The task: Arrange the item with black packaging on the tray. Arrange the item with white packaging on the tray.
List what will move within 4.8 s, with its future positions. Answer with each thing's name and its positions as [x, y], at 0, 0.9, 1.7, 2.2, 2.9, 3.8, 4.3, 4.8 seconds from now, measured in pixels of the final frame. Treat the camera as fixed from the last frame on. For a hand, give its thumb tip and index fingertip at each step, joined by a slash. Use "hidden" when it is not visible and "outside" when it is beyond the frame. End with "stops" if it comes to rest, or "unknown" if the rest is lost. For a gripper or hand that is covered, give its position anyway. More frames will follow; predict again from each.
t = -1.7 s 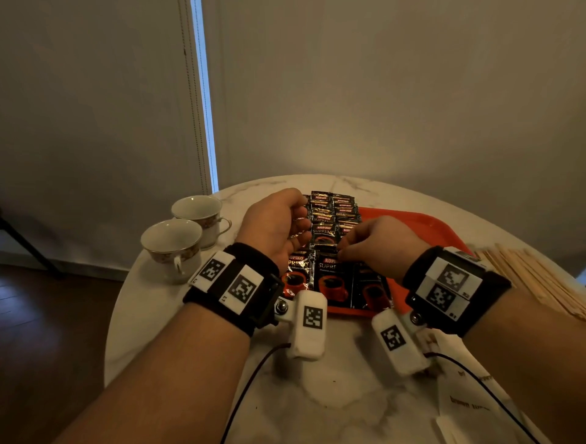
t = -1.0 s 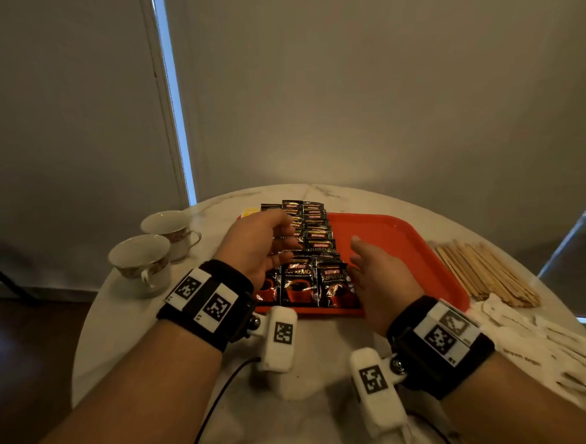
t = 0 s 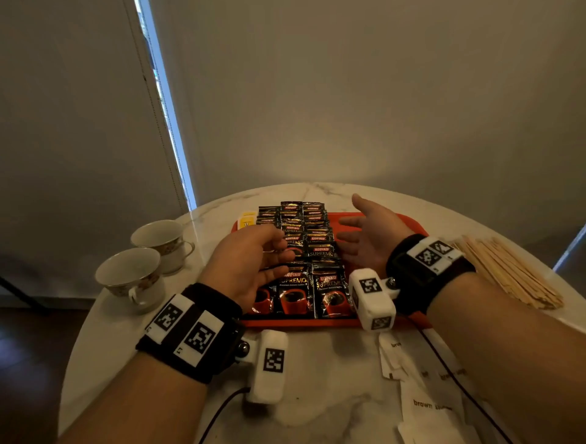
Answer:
pile of white sugar packets: [426, 398] [521, 418] [346, 414] [401, 409] [368, 434] outside outside [349, 439]
left hand: [280, 232]/[282, 231] outside/[492, 387] outside/[349, 389] outside/[412, 359] outside/[399, 379] [277, 373]/[278, 361] [263, 390]/[278, 371] [290, 316]/[297, 312]
right hand: [351, 198]/[339, 222] [555, 357]/[520, 315] outside/[380, 381] [536, 334]/[550, 320] [410, 379]/[398, 353] [425, 355]/[428, 351] outside/[298, 390] [330, 416]/[325, 368]

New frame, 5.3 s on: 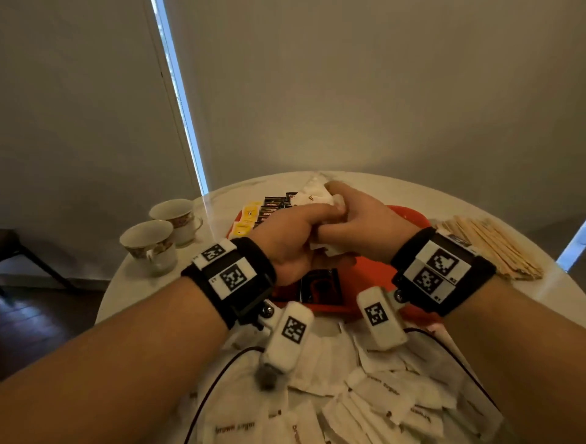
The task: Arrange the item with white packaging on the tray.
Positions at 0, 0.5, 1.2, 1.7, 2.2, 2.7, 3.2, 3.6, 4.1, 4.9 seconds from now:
small bunch of white sugar packets: [316, 200] [311, 204] [293, 200] [272, 192] [270, 194] [271, 195] [292, 203] [289, 203] [277, 196] [272, 188]
white brown-sugar packet: hidden hidden [326, 201] [353, 197] [343, 206] stops
white brown-sugar packet: hidden hidden hidden hidden hidden hidden hidden [320, 207] [326, 196] [310, 199]
left hand: [342, 212]/[352, 211] [325, 204]/[329, 204] [318, 207]/[308, 196] [293, 194]/[281, 187] [289, 197]/[277, 189] [289, 199]/[278, 190] [306, 216]/[307, 197] [308, 203]/[309, 198] [296, 200]/[291, 192] [303, 205]/[296, 189]
right hand: [310, 233]/[310, 206] [332, 210]/[337, 211] [328, 200]/[329, 195] [359, 207]/[363, 199] [356, 204]/[357, 202] [351, 213]/[343, 213] [312, 211]/[317, 212] [327, 201]/[329, 203] [334, 194]/[340, 194] [326, 198]/[326, 200]

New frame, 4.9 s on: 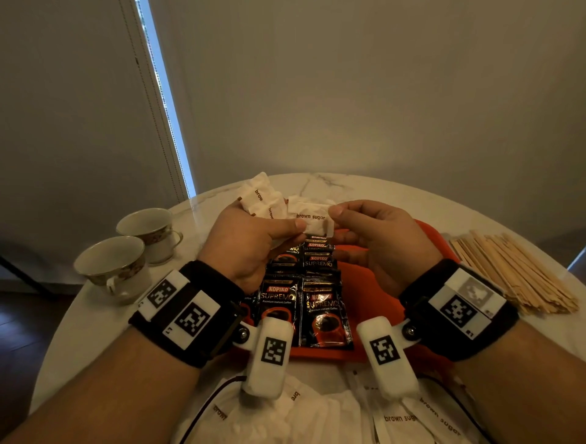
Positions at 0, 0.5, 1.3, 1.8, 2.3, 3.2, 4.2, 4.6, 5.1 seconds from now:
small bunch of white sugar packets: [266, 201] [264, 200] [266, 205] [275, 211] [281, 210] [272, 215] [257, 212] [263, 214] [289, 230]
white brown-sugar packet: [311, 216] [359, 206] [342, 216] hidden hidden hidden hidden hidden hidden
white brown-sugar packet: hidden hidden hidden [315, 227] [326, 231] [322, 202] [347, 220] stops
left hand: [303, 224]/[295, 203] [290, 214]/[277, 199] [287, 222]/[281, 205] [306, 229]/[302, 213] [317, 217]/[316, 220] [303, 209]/[307, 212] [268, 208]/[272, 206] [276, 212]/[280, 209] [322, 235]/[324, 224]
right hand: [331, 215]/[330, 216] [371, 217]/[372, 213] [348, 227]/[343, 229] [318, 229]/[321, 229] [325, 215]/[318, 219] [330, 216]/[330, 212] [360, 229]/[364, 229] [355, 231]/[355, 233] [319, 215]/[319, 223]

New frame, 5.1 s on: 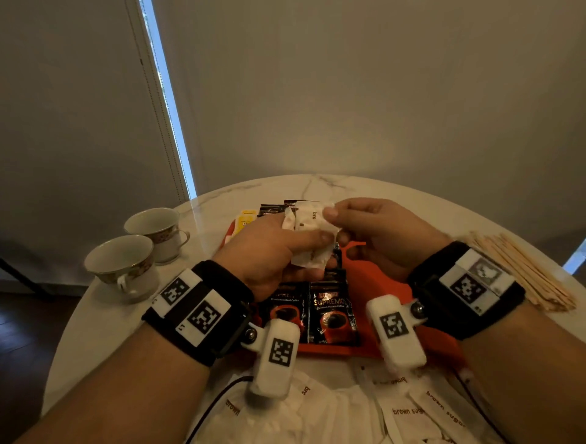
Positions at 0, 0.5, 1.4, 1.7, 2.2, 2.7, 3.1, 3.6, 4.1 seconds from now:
small bunch of white sugar packets: [298, 229] [293, 226] [281, 217] [273, 213] [274, 214] [283, 218] [300, 234] [293, 237] [282, 230]
white brown-sugar packet: [316, 229] [340, 226] [353, 198] [355, 227] stops
white brown-sugar packet: hidden hidden hidden hidden hidden [298, 222] [328, 234] [330, 225] [350, 198]
left hand: [330, 234]/[331, 223] [316, 204]/[314, 213] [302, 207]/[301, 210] [285, 218]/[282, 206] [284, 224]/[280, 205] [304, 223]/[300, 210] [341, 227]/[330, 228] [321, 217]/[320, 224] [299, 215]/[298, 210]
right hand: [328, 214]/[326, 222] [339, 215]/[339, 211] [359, 206]/[366, 200] [367, 231]/[367, 231] [366, 223]/[365, 225] [352, 217]/[344, 215] [337, 225]/[333, 226] [332, 233]/[334, 225] [365, 211]/[369, 203]

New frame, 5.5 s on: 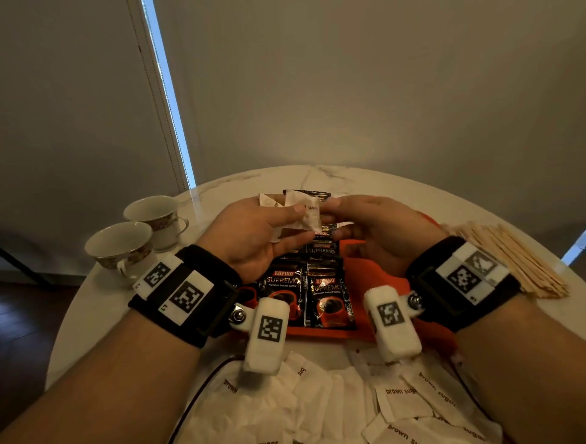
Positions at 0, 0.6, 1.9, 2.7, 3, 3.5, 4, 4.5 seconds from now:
white brown-sugar packet: [304, 211] [327, 228] [360, 182] [352, 224] stops
white brown-sugar packet: hidden hidden [278, 219] [271, 224] [283, 207] [314, 209] [322, 208] [353, 193]
left hand: [303, 207]/[305, 202] [323, 225]/[315, 220] [299, 201]/[299, 203] [276, 218]/[281, 209] [285, 210]/[291, 205] [310, 218]/[295, 206] [313, 218]/[320, 194] [294, 208]/[292, 180]
right hand: [325, 205]/[319, 210] [331, 209]/[328, 212] [364, 195]/[366, 184] [365, 223]/[370, 225] [359, 227]/[358, 232] [327, 210]/[326, 210] [341, 196]/[338, 204] [364, 203]/[367, 198]

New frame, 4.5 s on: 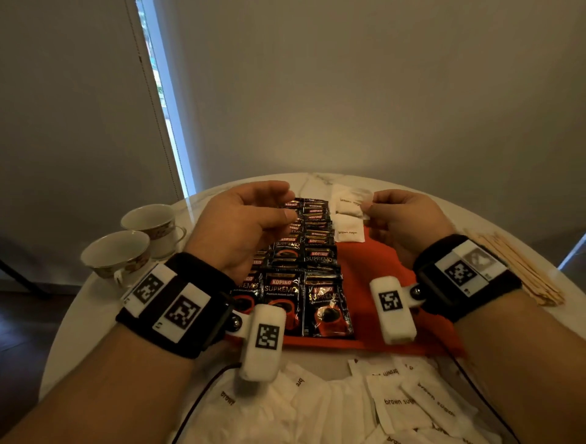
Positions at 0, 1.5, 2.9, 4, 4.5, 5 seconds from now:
white brown-sugar packet: [351, 201] [360, 251] hidden hidden hidden hidden
large bunch of white sugar packets: hidden hidden [288, 337] [317, 216] [292, 224] [294, 212]
white brown-sugar packet: hidden hidden hidden hidden [337, 220] [343, 234]
left hand: [292, 217]/[290, 189] [300, 218]/[299, 213] [232, 348]/[264, 324] [334, 199]/[337, 201] [316, 205]/[318, 207] [325, 228]/[318, 208]
right hand: [361, 211]/[364, 207] [328, 327]/[331, 315] [349, 340]/[332, 300] [340, 209]/[338, 189] [342, 221]/[341, 214] [345, 215]/[345, 223]

